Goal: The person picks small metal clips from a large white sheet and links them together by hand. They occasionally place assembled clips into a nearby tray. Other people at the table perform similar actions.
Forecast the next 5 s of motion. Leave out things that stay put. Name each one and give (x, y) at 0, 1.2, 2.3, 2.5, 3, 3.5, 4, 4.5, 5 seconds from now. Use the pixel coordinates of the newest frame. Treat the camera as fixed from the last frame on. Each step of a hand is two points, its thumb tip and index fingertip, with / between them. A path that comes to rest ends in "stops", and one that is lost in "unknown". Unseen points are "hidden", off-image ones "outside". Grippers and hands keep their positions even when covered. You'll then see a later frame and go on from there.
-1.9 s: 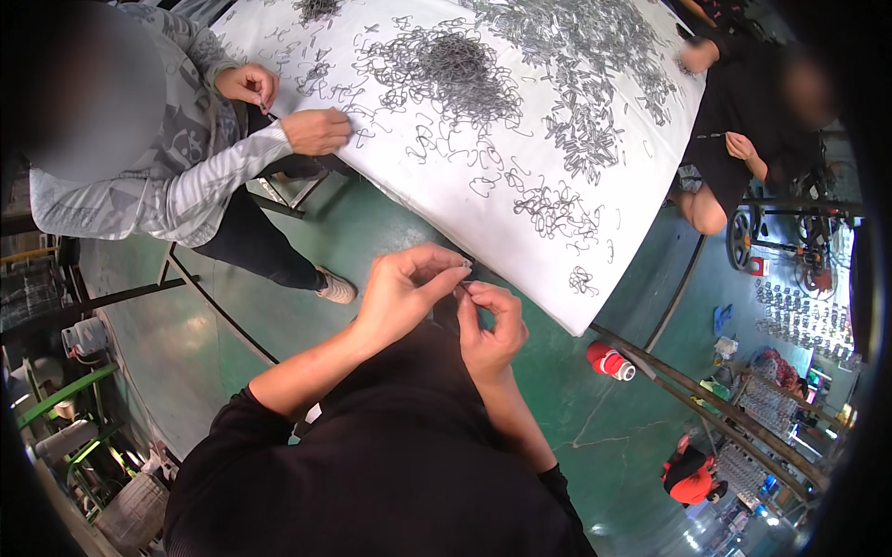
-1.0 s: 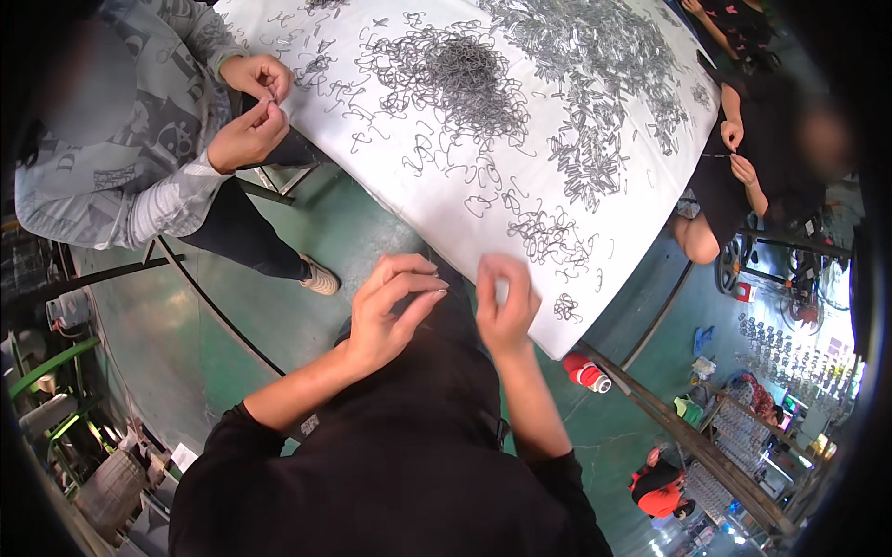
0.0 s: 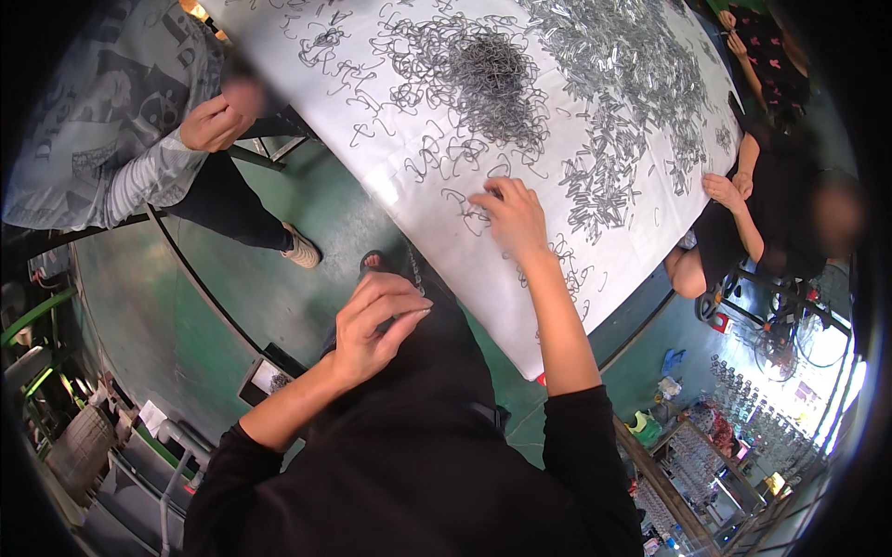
long chain of metal hooks and clips: (417, 274) (431, 327) (459, 340) (458, 335) (452, 347) (427, 338) (414, 323) (428, 326) (475, 383)
left hand: (421, 312)/(421, 302) (417, 324)/(425, 319) (560, 172)/(558, 163) (552, 175)/(552, 172) (456, 327)/(460, 318) (423, 334)/(428, 325) (406, 339)/(407, 334) (405, 332)/(407, 331) (455, 361)/(459, 357)
right hand: (498, 200)/(477, 189) (473, 330)/(496, 311) (446, 365)/(464, 376) (442, 360)/(460, 372) (450, 352)/(465, 361) (426, 343)/(442, 348) (509, 197)/(512, 197) (508, 157)/(509, 149) (496, 407)/(516, 399)

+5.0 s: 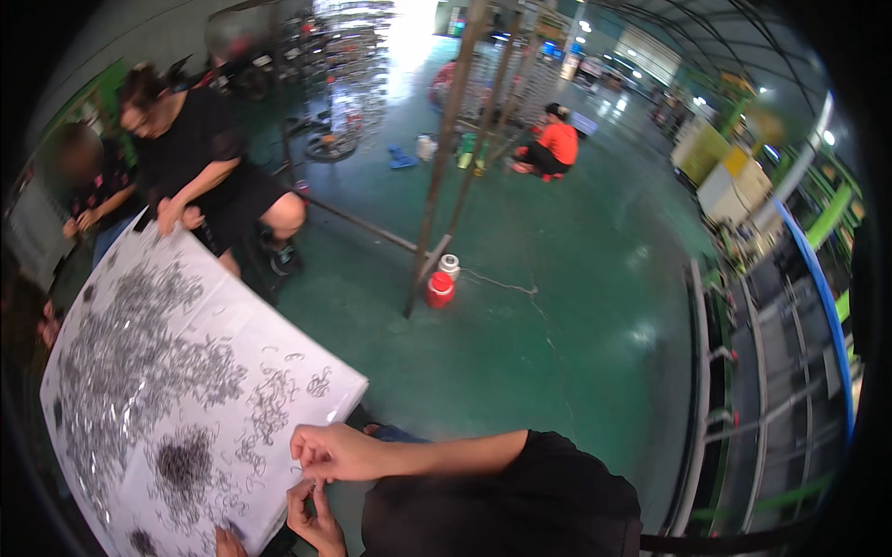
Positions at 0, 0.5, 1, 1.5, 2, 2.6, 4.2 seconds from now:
long chain of metal hooks and clips: (312, 478) (367, 403) (432, 375) (467, 429) (553, 536) outside outside
left hand: (315, 487)/(312, 484) (388, 412)/(387, 405) (459, 376)/(465, 364) (496, 429)/(515, 413) (505, 449)/(525, 439) (545, 475)/(560, 466) (530, 498)/(544, 495)
right hand: (307, 470)/(299, 456) (404, 400)/(410, 385) (480, 360)/(491, 357) (525, 436)/(542, 427) outside unknown

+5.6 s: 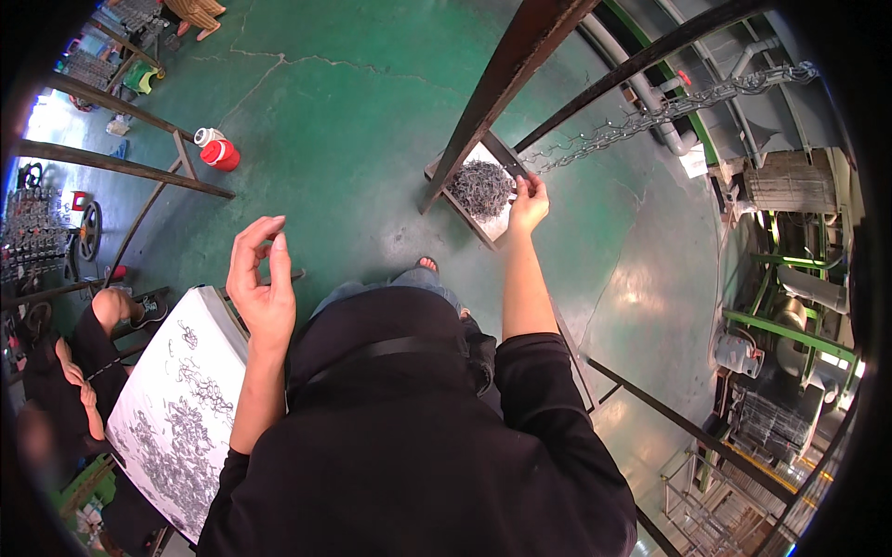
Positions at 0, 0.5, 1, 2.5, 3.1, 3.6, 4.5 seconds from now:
long chain of metal hooks and clips: (648, 123) (661, 140) (685, 116) hidden hidden hidden hidden
short chain of metal hooks and clips: hidden hidden (528, 228) (106, 290) (125, 328) (141, 399) (176, 487)
left hand: (277, 239)/(277, 221) (275, 241)/(276, 223) (260, 247)/(260, 233) (104, 293)/(100, 294) (192, 398)/(191, 401) (224, 463)/(226, 465) (179, 498)/(179, 495)
right hand: (520, 180)/(528, 175) (529, 204)/(530, 204) (538, 221)/(540, 222) (111, 285)/(109, 281) (115, 321)/(111, 320) (130, 392)/(128, 392) (177, 484)/(172, 484)

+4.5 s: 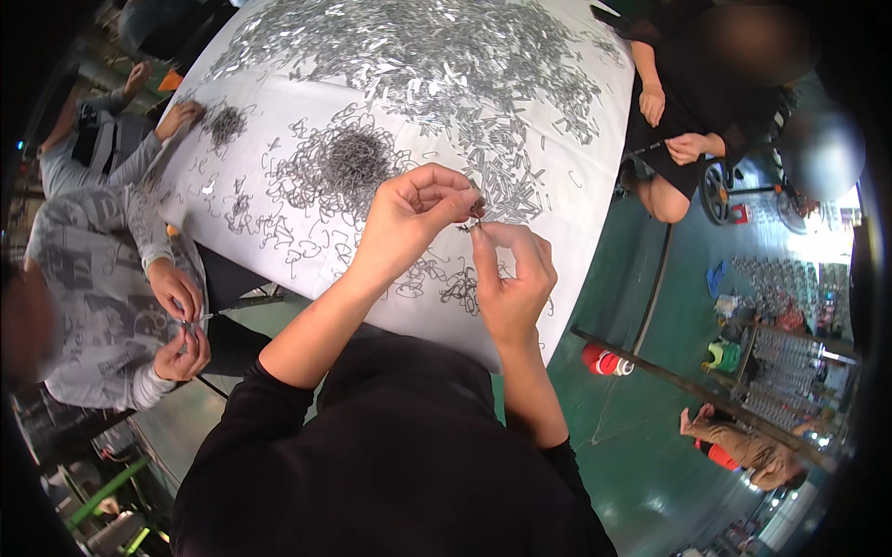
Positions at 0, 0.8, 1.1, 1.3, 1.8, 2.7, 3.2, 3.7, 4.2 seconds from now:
short chain of metal hooks and clips: (477, 223) (415, 176) (314, 178) (288, 198) (271, 219) (279, 233) (356, 243) (462, 240) (529, 243)
wire S-hook: hidden hidden hidden hidden hidden hidden (415, 230) (475, 230) hidden
left hand: (469, 195)/(472, 190) (408, 181)/(406, 169) (308, 182)/(303, 173) (279, 199)/(273, 192) (262, 223)/(256, 216) (277, 241)/(272, 236) (352, 254)/(347, 244) (448, 253)/(452, 234) (461, 182)/(457, 175)
right hand: (477, 231)/(486, 233) (482, 195)/(487, 185) (466, 196)/(471, 195) (474, 208)/(477, 205) (382, 190)/(369, 178) (369, 208)/(365, 209) (424, 235)/(436, 204) (479, 243)/(510, 220) (538, 256)/(572, 244)

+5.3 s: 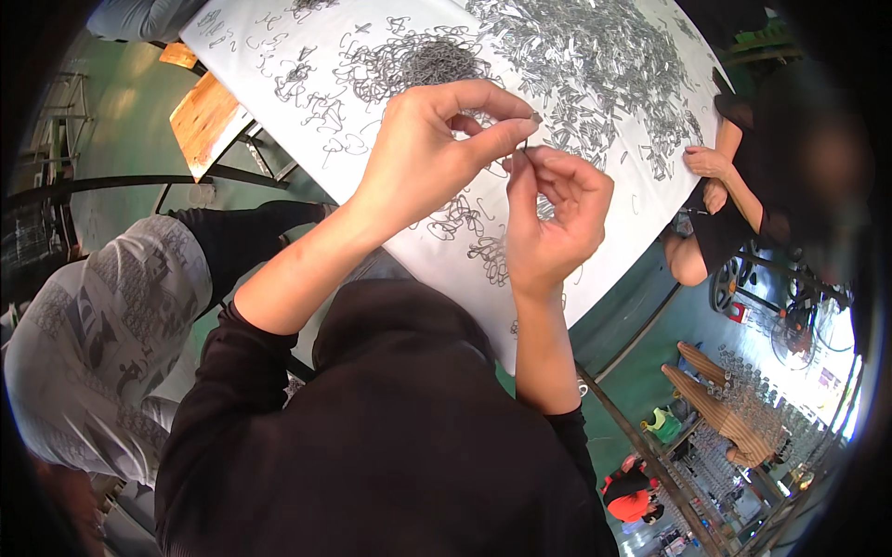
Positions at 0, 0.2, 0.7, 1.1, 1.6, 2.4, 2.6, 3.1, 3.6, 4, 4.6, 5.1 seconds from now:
short chain of metal hooks and clips: (527, 143) (484, 90) (363, 39) (417, 55) (510, 124) (634, 178) (648, 190) (650, 210) (618, 167) (601, 113) (507, 14) (527, 94)
wire S-hook: hidden hidden hidden hidden (532, 146) (649, 176) (668, 195) (667, 215) hidden hidden hidden hidden
left hand: (522, 132)/(527, 119) (471, 94)/(476, 76) (356, 42)/(353, 26) (410, 59)/(414, 46) (494, 135)/(501, 121) (604, 177)/(632, 146) (573, 134)/(582, 104) (543, 153)/(547, 147) (611, 141)/(611, 131) (602, 96)/(608, 87) (496, 20)/(501, 9) (513, 105)/(519, 86)
right hand: (520, 162)/(553, 155) (508, 136)/(529, 123) (484, 157)/(490, 155) (492, 155)/(498, 152) (546, 156)/(572, 141) (642, 189)/(674, 201) (660, 205)/(692, 228) (655, 226)/(684, 248) (615, 174)/(639, 189) (584, 126)/(610, 128) (502, 148)/(507, 141) (535, 170)/(545, 164)

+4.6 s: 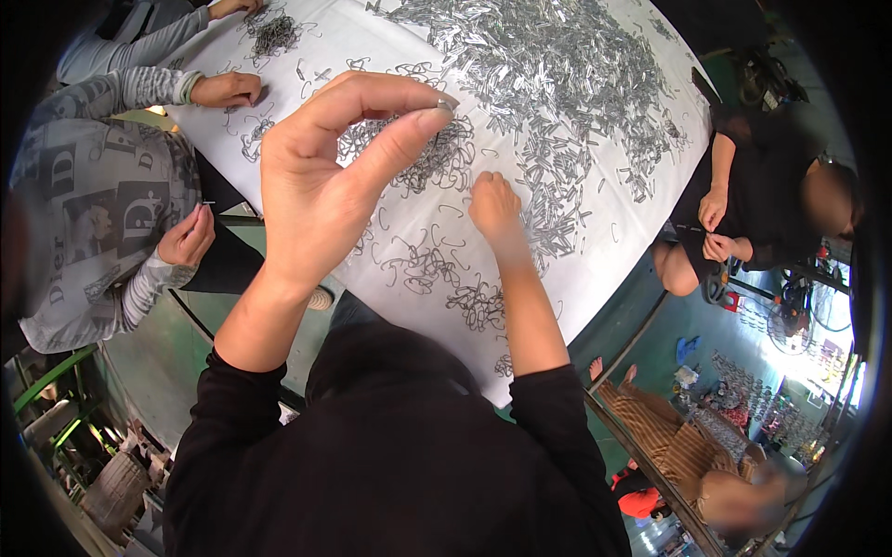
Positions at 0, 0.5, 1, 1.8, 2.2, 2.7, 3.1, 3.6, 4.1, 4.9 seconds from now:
short chain of metal hooks and clips: (445, 114) (473, 209) (562, 296) (638, 309) (636, 320) (581, 315) (590, 247) (468, 106) (430, 141) (579, 316)
wire S-hook: hidden (507, 224) (582, 290) (675, 325) (658, 323) hidden hidden hidden hidden hidden
small flat metal clip: hidden hidden hidden hidden (543, 178) (598, 213) (623, 222) (486, 50) (432, 133) (577, 301)
left hand: (431, 126)/(437, 107) (458, 222)/(464, 201) (527, 291)/(553, 277) (519, 220)/(522, 214) (540, 184)/(537, 179) (592, 235)/(592, 205) (615, 237)/(609, 208) (412, 90)/(427, 42) (429, 158)/(435, 125) (545, 307)/(582, 290)
right hand: (475, 191)/(480, 184) (505, 226)/(515, 219) (586, 302)/(627, 294) (662, 333)/(699, 363) (648, 333)/(682, 359) (599, 320)/(632, 332) (570, 242)/(614, 255) (462, 175)/(468, 175) (487, 189)/(497, 184) (626, 322)/(671, 309)

